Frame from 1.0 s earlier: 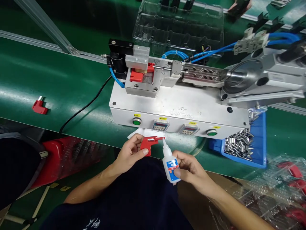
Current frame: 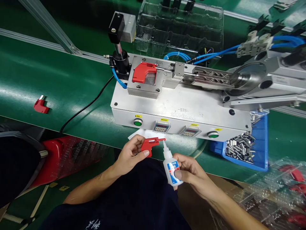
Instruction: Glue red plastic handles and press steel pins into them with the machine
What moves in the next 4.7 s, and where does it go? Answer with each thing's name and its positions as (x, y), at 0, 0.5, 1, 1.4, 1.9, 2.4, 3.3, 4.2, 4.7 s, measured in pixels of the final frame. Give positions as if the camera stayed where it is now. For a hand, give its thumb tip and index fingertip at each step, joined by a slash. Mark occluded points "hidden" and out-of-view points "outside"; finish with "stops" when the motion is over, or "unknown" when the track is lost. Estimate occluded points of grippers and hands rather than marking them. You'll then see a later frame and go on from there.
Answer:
red plastic handle: (142, 72) (142, 72) (142, 72) (142, 72) (142, 72) (142, 72) (142, 72) (142, 72) (157, 55)
red plastic handle: (149, 145) (148, 145) (148, 145) (149, 146) (148, 144) (141, 147) (147, 143) (125, 136) (122, 111)
white glue bottle with blue label: (173, 169) (172, 170) (172, 170) (172, 171) (170, 154) (175, 151) stops
steel pin: hidden hidden hidden hidden hidden hidden outside (165, 60) hidden
left hand: (150, 149)/(147, 146) (150, 150)/(147, 146) (150, 150)/(147, 146) (150, 151)/(147, 147) (150, 149)/(147, 143) (145, 151)/(140, 139) (149, 147)/(146, 134) (123, 138)/(124, 127) (123, 113)/(124, 105)
right hand: (172, 172)/(173, 173) (172, 173)/(173, 174) (172, 174)/(173, 175) (172, 173)/(172, 174) (170, 157)/(168, 154) (193, 160)/(190, 158) outside/(297, 149) (168, 60)/(163, 67) (169, 48)/(162, 53)

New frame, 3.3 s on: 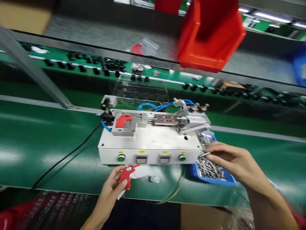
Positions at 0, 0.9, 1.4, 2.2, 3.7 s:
red plastic handle: (123, 120) (123, 120) (126, 110) (157, 142) (47, 145)
red plastic handle: (126, 175) (103, 174) (101, 148) (127, 115) (118, 122)
steel pin: (205, 155) (131, 112) hidden hidden hidden
left hand: (127, 176)/(125, 166) (103, 173)/(104, 164) (104, 148)/(104, 142) (121, 116)/(122, 116) (115, 155)/(116, 154)
right hand: (204, 154)/(202, 151) (132, 112)/(131, 115) (132, 107)/(128, 109) (162, 140)/(158, 139) (174, 153)/(177, 153)

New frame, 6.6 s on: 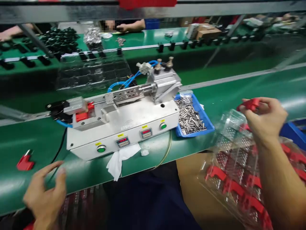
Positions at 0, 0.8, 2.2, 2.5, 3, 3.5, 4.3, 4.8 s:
red plastic handle: (251, 104) (118, 164) (115, 161) (116, 161) (116, 161) (116, 161) (116, 161) (118, 163)
white glue bottle with blue label: (145, 152) (143, 151) (138, 169) (137, 169) (136, 170) (136, 170) (141, 156) (144, 150)
right hand: (236, 108)/(243, 100) (143, 155)/(136, 149) (126, 171)/(137, 173) (125, 171)/(137, 173) (126, 171)/(138, 173) (126, 172)/(138, 174) (139, 159)/(138, 158) (167, 148)/(161, 146)

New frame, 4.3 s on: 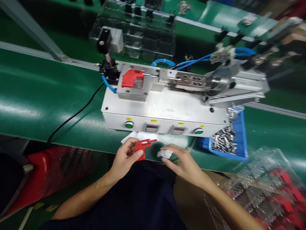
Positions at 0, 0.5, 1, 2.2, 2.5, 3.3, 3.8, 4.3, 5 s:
red plastic handle: (131, 77) (131, 77) (131, 77) (131, 77) (131, 77) (131, 77) (135, 70) (180, 110) (178, 110)
red plastic handle: (142, 148) (134, 147) (135, 148) (137, 147) (141, 144) (132, 140) (134, 133) (147, 73) (140, 76)
steel pin: hidden hidden hidden (259, 127) (217, 111) (154, 65) hidden hidden hidden
left hand: (142, 149)/(140, 145) (142, 149)/(137, 143) (143, 151)/(139, 146) (140, 147)/(137, 137) (140, 146)/(140, 138) (129, 143)/(128, 136) (130, 137)/(129, 129) (133, 71)/(136, 67) (137, 82)/(139, 75)
right hand: (162, 156)/(160, 154) (195, 159)/(188, 153) (223, 134)/(217, 132) (265, 130)/(255, 122) (220, 109)/(214, 106) (157, 73)/(155, 77) (144, 63)/(139, 67) (189, 108)/(185, 108) (190, 111)/(184, 109)

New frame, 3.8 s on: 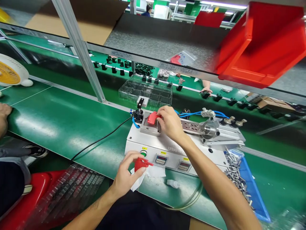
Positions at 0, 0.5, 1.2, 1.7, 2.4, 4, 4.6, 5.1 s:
red plastic handle: (153, 118) (182, 148) (180, 148) (179, 150) stops
red plastic handle: (141, 165) (158, 118) (152, 119) (145, 120) stops
left hand: (143, 164)/(143, 158) (152, 118)/(154, 116) (153, 125)/(154, 121) (150, 143)/(151, 140) (147, 154)/(148, 154) unknown
right hand: (159, 116)/(156, 117) (188, 147)/(185, 147) (189, 150)/(185, 147) (204, 170)/(201, 167) (202, 171)/(202, 172) outside outside outside

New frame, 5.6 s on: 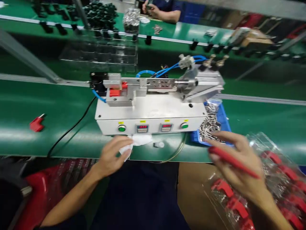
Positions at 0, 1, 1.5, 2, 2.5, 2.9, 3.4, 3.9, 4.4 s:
red plastic handle: (229, 160) (135, 146) (134, 146) (134, 146) (135, 147) (134, 148) (132, 148) (130, 149) (130, 152)
white glue bottle with blue label: (159, 144) (161, 148) (161, 151) (162, 151) (160, 152) (160, 152) (161, 152) (157, 150) (159, 148)
left hand: (135, 149)/(139, 140) (138, 151)/(139, 143) (137, 152)/(138, 143) (137, 151)/(138, 143) (137, 153)/(137, 145) (137, 153)/(137, 146) (133, 152)/(136, 149) (131, 152)/(133, 148) (132, 154)/(130, 148)
right hand: (210, 151)/(201, 140) (158, 149)/(156, 146) (156, 152)/(159, 154) (156, 150)/(159, 154) (156, 152)/(158, 155) (155, 153)/(158, 156) (156, 151)/(158, 153) (160, 151)/(153, 147) (161, 152)/(158, 145)

